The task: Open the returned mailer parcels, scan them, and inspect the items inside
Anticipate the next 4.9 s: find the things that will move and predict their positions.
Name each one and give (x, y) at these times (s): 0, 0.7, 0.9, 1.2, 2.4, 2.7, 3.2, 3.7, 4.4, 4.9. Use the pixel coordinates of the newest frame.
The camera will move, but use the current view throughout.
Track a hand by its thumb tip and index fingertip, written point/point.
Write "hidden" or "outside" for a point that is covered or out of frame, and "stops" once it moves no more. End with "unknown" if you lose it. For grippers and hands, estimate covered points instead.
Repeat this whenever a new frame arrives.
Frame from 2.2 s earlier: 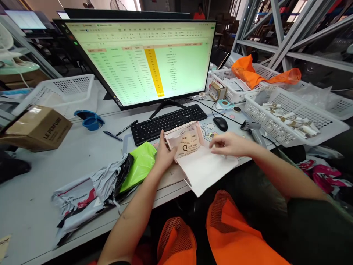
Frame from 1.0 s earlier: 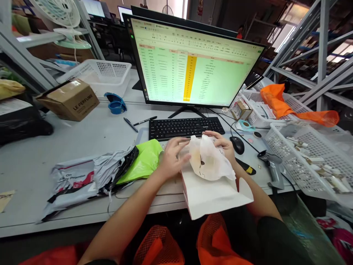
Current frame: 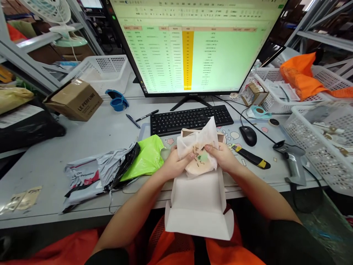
pink cardboard box: (200, 188) (200, 188) (200, 188) (200, 188) (200, 188) (215, 167) (216, 143) (217, 120) (212, 142) (198, 160)
translucent printed pouch: (199, 150) (202, 145) (201, 140) (191, 128) (135, 134) (138, 133) (123, 133) (142, 125) (156, 129) (147, 147)
left hand: (196, 154)/(198, 151) (185, 148)/(189, 147) (186, 147)/(190, 145) (185, 143)/(187, 138) (153, 133)/(151, 142) (152, 133)/(152, 144) (135, 129)/(142, 138) (151, 126)/(147, 124) (153, 134)/(148, 134) (136, 153)/(133, 149)
right hand: (204, 146)/(200, 149) (218, 136)/(211, 145) (228, 128)/(212, 133) (226, 134)/(209, 132) (243, 138)/(239, 139) (218, 142)/(218, 124) unknown

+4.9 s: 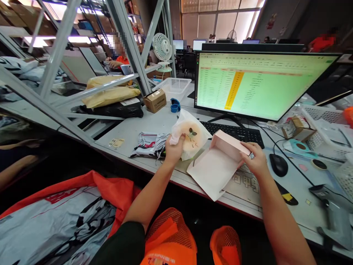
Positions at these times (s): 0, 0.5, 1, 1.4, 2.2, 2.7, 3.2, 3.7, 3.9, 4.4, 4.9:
translucent printed pouch: (189, 135) (222, 146) (213, 189) (219, 225) (226, 262) outside outside (219, 255) (227, 254) outside (221, 250)
left hand: (184, 134)/(181, 133) (211, 145)/(213, 144) (194, 178)/(195, 176) (207, 232)/(208, 198) outside/(230, 260) (204, 240)/(203, 242) (224, 257)/(216, 261) outside/(217, 254) (214, 245)/(210, 250) (217, 258)/outside (198, 245)/(202, 252)
right hand: (242, 152)/(241, 142) (234, 145)/(233, 144) (241, 198)/(229, 201) (224, 254)/(229, 260) outside outside outside/(247, 263) (233, 257)/(227, 255) (252, 262)/(246, 260) (217, 261)/(220, 264) outside

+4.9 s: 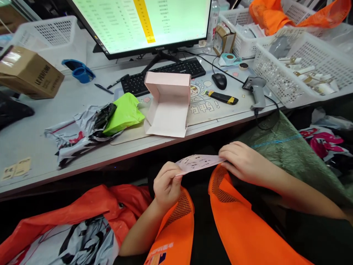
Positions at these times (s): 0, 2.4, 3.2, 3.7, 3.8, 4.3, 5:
translucent printed pouch: (199, 163) (191, 178) (200, 209) (187, 190) (189, 189) (187, 193) (189, 188)
beige silicone bra pad: hidden hidden (197, 165) (175, 164) (175, 164) (174, 168) (180, 161)
left hand: (179, 174)/(184, 175) (170, 173)/(174, 174) (191, 172)/(195, 168) (177, 173)/(177, 170) (176, 173)/(177, 169) (176, 175)/(178, 173) (180, 172)/(186, 171)
right hand: (221, 162)/(219, 161) (203, 172)/(200, 170) (196, 161)/(182, 147) (185, 167)/(184, 161) (184, 166)/(184, 161) (178, 181)/(178, 163) (191, 155)/(185, 148)

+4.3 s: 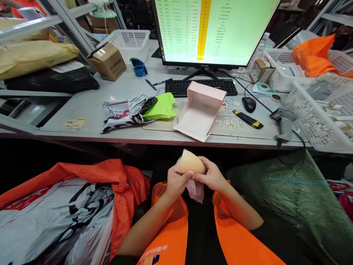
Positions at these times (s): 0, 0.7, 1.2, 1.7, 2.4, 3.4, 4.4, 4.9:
translucent printed pouch: (195, 190) (199, 186) (195, 189) (190, 196) (184, 190) (164, 151) (175, 132) (258, 65)
beige silicone bra pad: (191, 163) (199, 160) (194, 166) (185, 164) (179, 160) (186, 120) (197, 114) (197, 114)
beige silicone bra pad: hidden hidden (205, 164) (214, 161) (216, 162) hidden hidden hidden
left hand: (192, 170)/(190, 170) (196, 168)/(199, 171) (195, 167)/(192, 169) (173, 166)/(173, 165) (171, 164)/(168, 160) (174, 117)/(174, 118) (183, 135)/(178, 126) (147, 111)/(137, 97)
right hand: (190, 177)/(192, 162) (209, 158)/(203, 151) (205, 157)/(196, 153) (225, 152)/(208, 148) (228, 155)/(208, 149) (200, 116)/(193, 114) (197, 126)/(197, 133) (258, 86)/(252, 90)

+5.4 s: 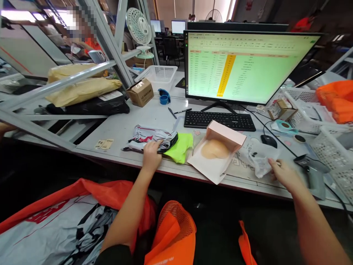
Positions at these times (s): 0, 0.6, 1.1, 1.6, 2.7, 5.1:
translucent printed pouch: (269, 141) (258, 155) stops
grey mailer bundled with green bag: (156, 141) (193, 168) (228, 142) (202, 149) (175, 142) (170, 138)
left hand: (159, 152)/(164, 144) (163, 193)/(161, 201) (191, 159)/(186, 148) (177, 151)/(174, 143) (179, 149)/(177, 135) unknown

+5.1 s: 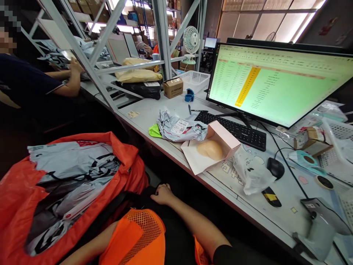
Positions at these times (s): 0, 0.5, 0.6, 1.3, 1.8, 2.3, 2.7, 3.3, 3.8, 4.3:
smartphone: hidden hidden hidden (169, 187) (179, 194) (183, 196) (184, 188) (186, 189) (183, 184) (180, 181)
right hand: (151, 197)/(154, 197) (151, 198)/(153, 195) (152, 200)/(153, 197) (176, 195)/(183, 174) (186, 199)/(194, 185) (185, 203)/(195, 187) (178, 214)/(197, 189) (185, 203)/(198, 185) (181, 201)/(195, 183) (204, 194)/(207, 184)

